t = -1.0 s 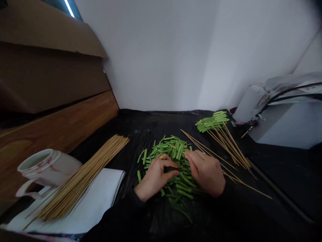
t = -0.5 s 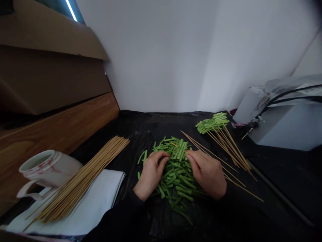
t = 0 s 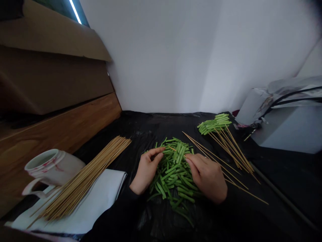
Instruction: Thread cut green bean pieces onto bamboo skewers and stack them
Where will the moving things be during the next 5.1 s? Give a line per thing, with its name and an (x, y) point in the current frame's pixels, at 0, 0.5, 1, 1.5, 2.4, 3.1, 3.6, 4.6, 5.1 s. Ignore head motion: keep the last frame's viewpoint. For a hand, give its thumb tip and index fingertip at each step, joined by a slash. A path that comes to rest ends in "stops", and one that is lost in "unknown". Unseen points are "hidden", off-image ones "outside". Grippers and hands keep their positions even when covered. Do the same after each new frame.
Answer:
bamboo skewer with green bean pieces: (182, 154) (177, 159) (178, 158) (178, 158) (178, 158) (178, 159) (178, 160) stops
cut green bean piece: (163, 151) (162, 153) (163, 152) (163, 153) (164, 153) (164, 153) (165, 154) (168, 155) (170, 156)
left hand: (165, 154)/(166, 149) (162, 151)/(164, 151) (164, 152)/(167, 150) (164, 153)/(167, 151) (164, 153)/(165, 151) (165, 153)/(166, 151) (167, 154)/(168, 155) (169, 157)/(170, 155) (171, 158)/(172, 158)
right hand: (189, 161)/(184, 158) (187, 165)/(181, 162) (187, 166)/(181, 162) (188, 165)/(182, 163) (188, 166)/(182, 163) (188, 165)/(182, 163) (187, 166)/(182, 165) (187, 167)/(182, 169) (187, 167)/(182, 169)

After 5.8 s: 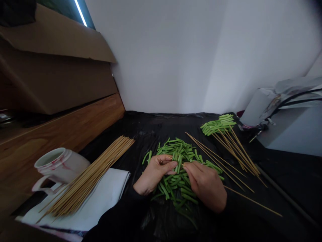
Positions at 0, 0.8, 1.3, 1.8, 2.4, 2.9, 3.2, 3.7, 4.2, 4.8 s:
bamboo skewer with green bean pieces: (181, 163) (185, 156) (184, 157) (183, 157) (181, 160) (181, 160) (181, 162) stops
cut green bean piece: (176, 159) (182, 154) (181, 155) (179, 155) (178, 158) (178, 158) (178, 160) stops
cut green bean piece: hidden hidden hidden (166, 152) (166, 153) (167, 154) (168, 154) (169, 154) (171, 155) (172, 156)
left hand: (179, 165)/(177, 162) (175, 164)/(173, 165) (175, 168)/(175, 170) (167, 153)/(168, 150) (167, 153)/(169, 150) (168, 154)/(170, 153) (169, 156)/(171, 155) (171, 157)/(172, 155) (173, 158)/(174, 157) (173, 160)/(174, 159)
right hand: (189, 169)/(184, 170) (194, 161)/(189, 161) (193, 162)/(188, 162) (192, 164)/(187, 163) (191, 167)/(185, 166) (191, 167)/(185, 167) (190, 167)/(186, 169) (190, 168)/(186, 171) stops

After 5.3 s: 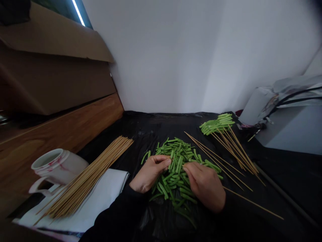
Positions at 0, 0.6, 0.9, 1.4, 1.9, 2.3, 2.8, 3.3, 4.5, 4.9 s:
bamboo skewer with green bean pieces: (180, 163) (185, 153) (183, 153) (177, 162) (174, 162) (172, 162) (173, 160) (174, 161) (183, 152) (178, 158)
cut green bean piece: (172, 157) (178, 150) (177, 150) hidden hidden hidden hidden hidden hidden hidden
left hand: (174, 161)/(172, 161) (173, 165)/(170, 166) (175, 175)/(170, 173) (178, 165)/(177, 162) (176, 162)/(174, 163) (180, 169)/(176, 163) (172, 157)/(172, 158) (174, 158)/(174, 162) (172, 166)/(171, 166) (162, 151)/(162, 148)
right hand: (188, 169)/(184, 173) (193, 160)/(189, 160) (192, 161)/(188, 160) (184, 168)/(181, 169) (187, 170)/(180, 170) (184, 171)/(181, 177) (186, 168)/(182, 172) (184, 168)/(181, 173) (192, 160)/(187, 156) (188, 165)/(182, 163)

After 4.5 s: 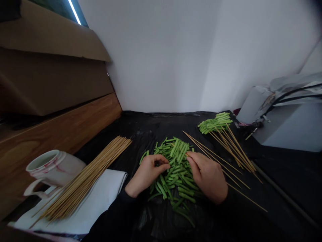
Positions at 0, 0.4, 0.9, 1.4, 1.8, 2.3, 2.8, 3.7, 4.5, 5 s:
bamboo skewer with green bean pieces: (181, 151) (176, 157) (176, 158) (176, 159) (176, 160) (175, 161) (174, 162) (173, 163) (203, 118) (216, 127)
cut green bean piece: hidden (159, 149) (162, 151) (164, 153) (166, 154) (167, 156) (166, 157) (164, 158) (194, 108) hidden
left hand: (170, 166)/(169, 166) (160, 150)/(160, 148) (163, 153)/(164, 151) (165, 154)/(166, 152) (166, 156)/(168, 155) (168, 158)/(169, 157) (171, 160)/(169, 160) (173, 163)/(172, 161) (159, 149)/(159, 144) (162, 151)/(163, 146)
right hand: (190, 159)/(185, 155) (186, 164)/(181, 163) (186, 165)/(181, 164) (188, 166)/(181, 165) (187, 167)/(181, 166) (186, 168)/(180, 167) (186, 168)/(178, 168) (183, 169)/(177, 167) (221, 139)/(216, 136) (234, 140)/(230, 136)

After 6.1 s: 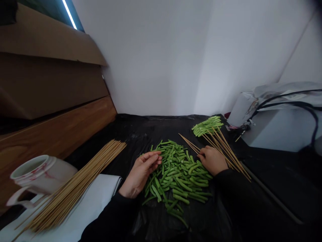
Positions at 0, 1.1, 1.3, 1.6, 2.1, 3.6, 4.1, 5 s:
bamboo skewer: (199, 153) (203, 145) (193, 148) (191, 150) (218, 166) (216, 167) (210, 171) (207, 174)
left hand: (160, 156)/(161, 153) (159, 155)/(162, 154) (155, 151)/(162, 153) (155, 151)/(159, 152) (165, 161)/(162, 164) (178, 181)/(181, 183) (166, 160)/(169, 156) (173, 168)/(171, 164)
right hand: (200, 154)/(201, 157) (208, 144)/(203, 139) (203, 149)/(195, 143) (197, 152)/(191, 145) (188, 161)/(181, 153) (186, 160)/(182, 157) (187, 160)/(181, 152) (182, 167)/(175, 157)

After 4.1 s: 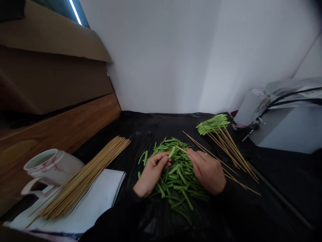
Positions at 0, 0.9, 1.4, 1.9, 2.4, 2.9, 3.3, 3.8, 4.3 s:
bamboo skewer: (216, 169) (213, 172) (218, 172) (219, 173) (220, 173) (220, 177) stops
left hand: (170, 157)/(173, 154) (177, 165)/(175, 161) (166, 155)/(168, 152) (166, 156)/(169, 153) (167, 156)/(170, 154) (170, 157)/(172, 157) (171, 159)/(172, 156) (172, 160)/(174, 158) (173, 161)/(174, 159)
right hand: (191, 158)/(186, 150) (187, 165)/(180, 154) (188, 164)/(180, 157) (189, 164)/(180, 157) (188, 165)/(180, 157) (188, 165)/(180, 160) (187, 166)/(181, 161) (187, 166)/(181, 164) (186, 167)/(182, 167)

